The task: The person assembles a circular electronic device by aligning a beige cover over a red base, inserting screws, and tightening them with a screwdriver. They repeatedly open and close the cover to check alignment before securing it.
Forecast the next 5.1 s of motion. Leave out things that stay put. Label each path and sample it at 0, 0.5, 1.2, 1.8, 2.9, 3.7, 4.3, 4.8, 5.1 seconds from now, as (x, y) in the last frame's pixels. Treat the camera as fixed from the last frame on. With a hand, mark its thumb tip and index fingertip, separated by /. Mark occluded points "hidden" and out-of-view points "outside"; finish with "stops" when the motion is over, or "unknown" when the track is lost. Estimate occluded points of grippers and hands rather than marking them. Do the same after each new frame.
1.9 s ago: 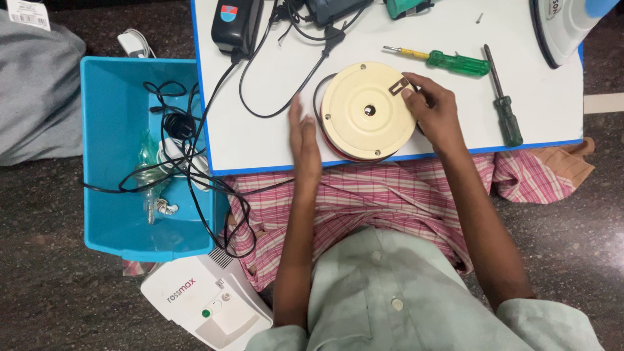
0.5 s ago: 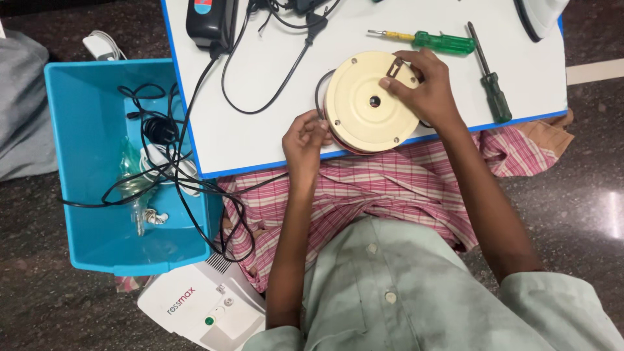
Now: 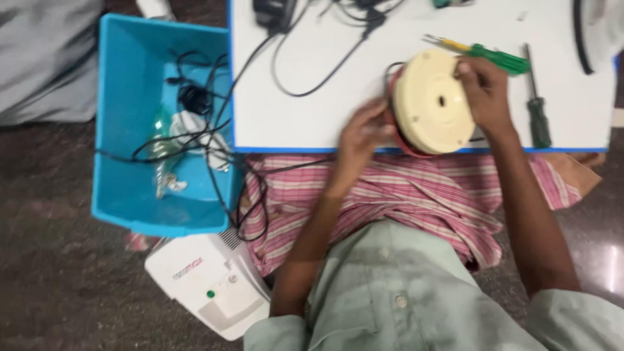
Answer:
round beige cover: (439, 101) (433, 103) (403, 132) (398, 128) (389, 115) (398, 108) (397, 113) (386, 116) (382, 119)
round red base: (426, 107) (420, 109) (392, 131) (383, 126) hidden hidden hidden hidden hidden
black device cord: (390, 70) (390, 70) (360, 82) (340, 64) (366, 62) (366, 62) (456, 114) (440, 130) (440, 126)
left hand: (388, 128)/(383, 107) (394, 130)/(385, 99) (365, 107)/(360, 99) (338, 82)/(324, 63) (354, 105)/(342, 82) (395, 78)/(390, 61) (393, 111)/(397, 76) (387, 114)/(385, 81) (406, 152)/(372, 87)
right hand: (459, 66)/(452, 67) (453, 71)/(451, 60) (412, 98)/(408, 77) (406, 93)/(406, 74) (436, 85)/(426, 79) (442, 65)/(437, 73) (465, 109)/(463, 94) (438, 141)/(428, 131) (437, 137)/(430, 128)

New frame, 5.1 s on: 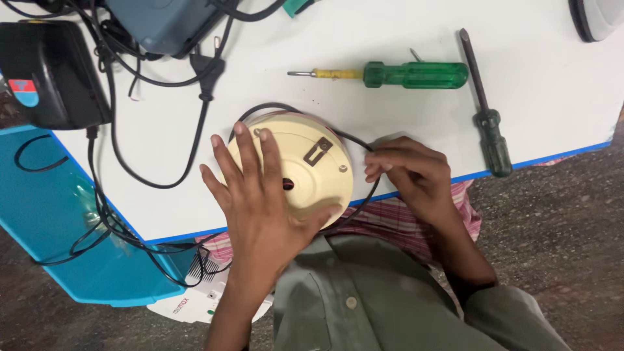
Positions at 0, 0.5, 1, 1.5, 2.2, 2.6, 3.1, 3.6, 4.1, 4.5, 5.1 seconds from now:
round beige cover: (290, 174) (288, 170) (287, 173) (280, 171) (279, 177) (302, 166) (337, 177) (344, 191) (339, 189) (332, 173) (346, 160)
round red base: hidden (284, 167) (284, 167) (284, 167) hidden hidden (328, 164) (341, 171) (336, 174) (325, 169) (337, 158)
black device cord: (377, 162) (378, 164) (376, 161) (377, 153) (364, 263) stops
left hand: (336, 204)/(262, 135) (333, 213)/(291, 127) (338, 226)/(299, 129) (320, 229)/(307, 132) (262, 183)/(185, 128) (282, 173)/(263, 135) (304, 203)/(276, 140) (306, 213)/(289, 146) (294, 204)/(290, 144) (260, 182)/(273, 125) (308, 198)/(295, 126)
right hand: (384, 163)/(370, 156) (387, 159)/(376, 160) (339, 216)/(353, 151) (317, 209)/(345, 144) (352, 189)/(349, 138) (392, 148)/(371, 123) (416, 133)/(397, 110) (380, 179)/(391, 129) (379, 173)/(402, 128) (333, 241)/(348, 178) (345, 223)/(356, 167)

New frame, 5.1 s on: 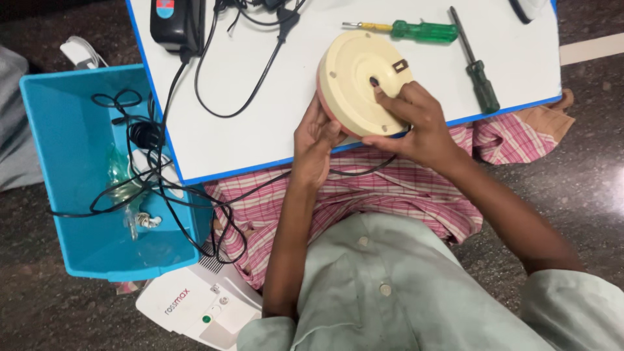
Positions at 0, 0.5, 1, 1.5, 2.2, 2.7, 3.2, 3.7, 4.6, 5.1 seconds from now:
round beige cover: (369, 84) (355, 97) (349, 112) (345, 119) (333, 134) (332, 128) (327, 149) (322, 160) (309, 130) (316, 121)
round red base: (360, 92) hidden hidden hidden (334, 121) (330, 132) (326, 142) (322, 153) hidden hidden
black device cord: (375, 169) (375, 169) (375, 169) (375, 169) (375, 169) (375, 169) (375, 169) (375, 169) (385, 87) (378, 117)
left hand: (339, 121)/(325, 87) (332, 126)/(318, 104) (328, 152)/(309, 120) (324, 154)/(319, 125) (312, 168)/(307, 130) (309, 165)/(306, 133) (301, 155)/(282, 136) (297, 171)/(275, 146) (292, 137)/(256, 114) (304, 131)/(278, 107)
right hand: (365, 145)/(375, 91) (389, 148)/(412, 105) (388, 149)/(376, 136) (381, 152)/(373, 137) (372, 161)/(370, 136) (369, 156)/(369, 140) (366, 161)/(359, 153) (362, 172)/(354, 155) (379, 118)/(385, 111) (381, 124)/(366, 124)

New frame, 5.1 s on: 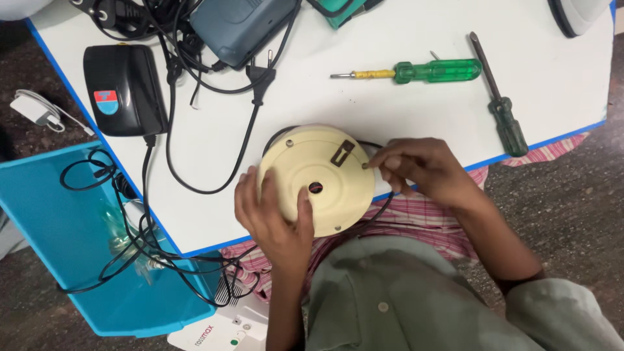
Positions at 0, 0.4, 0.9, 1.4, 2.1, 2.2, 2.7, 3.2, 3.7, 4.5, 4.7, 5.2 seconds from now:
green and yellow tester screwdriver: (409, 72) (409, 72) (409, 72) (409, 72) (413, 73) (410, 85) (437, 190) (391, 196) (412, 208) (402, 206) (424, 221) (586, 134)
left hand: (303, 190)/(269, 173) (296, 196)/(269, 178) (289, 197)/(265, 180) (285, 197)/(263, 180) (285, 198)/(263, 179) (293, 199)/(268, 180) (302, 196)/(271, 175) (336, 199)/(328, 172) (384, 178)/(387, 153) (374, 165)/(382, 147) (376, 172)/(393, 144) (368, 219)/(354, 133)
right hand: (392, 162)/(374, 165) (386, 171)/(382, 164) (379, 164)/(379, 160) (382, 164)/(379, 156) (432, 79)/(428, 62) (427, 85)/(426, 70) (474, 211)/(449, 182) (422, 211)/(412, 196) (437, 207)/(417, 177) (454, 225)/(405, 191) (458, 227)/(400, 204) (619, 181)/outside

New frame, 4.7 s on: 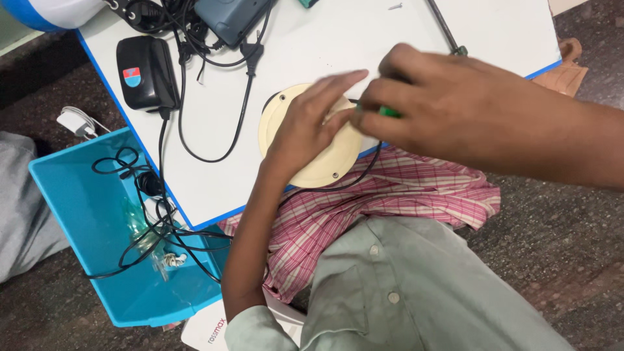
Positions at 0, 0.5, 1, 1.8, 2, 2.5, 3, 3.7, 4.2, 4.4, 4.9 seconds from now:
round beige cover: (310, 136) (312, 136) (315, 135) (341, 146) (359, 150) (354, 150) (382, 141) (373, 147) (299, 142) (322, 145) (271, 95)
green and yellow tester screwdriver: (384, 110) (479, 6) (407, 71) (384, 78) (386, 77) (395, 76) stops
left hand: (356, 114)/(364, 81) (360, 174)/(336, 90) (358, 177)/(346, 83) (348, 211)/(358, 95) (359, 215)/(361, 92) (362, 212)/(344, 88) (388, 142)/(368, 89) (369, 153)/(350, 99) (239, 139)/(259, 102) (278, 130)/(293, 100) (215, 188)/(190, 172)
right hand: (420, 128)/(368, 111) (529, 56)/(525, 35) (433, 75)/(451, 65) (404, 93)/(416, 83) (399, 100)/(408, 94) (360, 141)/(356, 119) (394, 110)/(398, 99) (386, 110)/(374, 105) (255, 105)/(269, 94) (290, 103)/(296, 66) (305, 42)/(303, 15)

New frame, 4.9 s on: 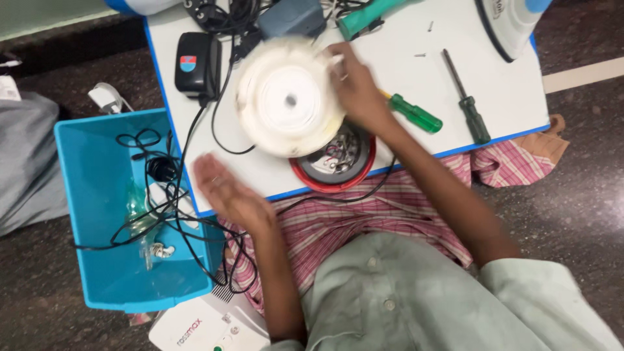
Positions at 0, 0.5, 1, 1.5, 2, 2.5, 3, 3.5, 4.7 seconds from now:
round beige cover: (291, 98) (264, 120) (264, 120) (262, 121) (329, 166) (350, 144) (342, 135) (327, 148) (322, 126)
small silver screw: hidden hidden hidden (450, 157) (457, 159) (451, 160) (388, 166) (377, 210) (379, 195)
left hand: (221, 175)/(201, 158) (288, 186)/(279, 168) (387, 200)/(375, 163) (267, 160)/(261, 141) (288, 137)/(301, 121) (342, 134)/(327, 96) (354, 171)/(320, 121) (284, 189)/(261, 176) (290, 161)/(275, 146)
right hand: (326, 63)/(328, 42) (337, 160)/(336, 144) (393, 205)/(392, 194) (456, 158)/(463, 153) (464, 160)/(468, 153) (458, 157)/(461, 152) (396, 160)/(398, 152) (383, 199)/(384, 190) (382, 186)/(381, 177)

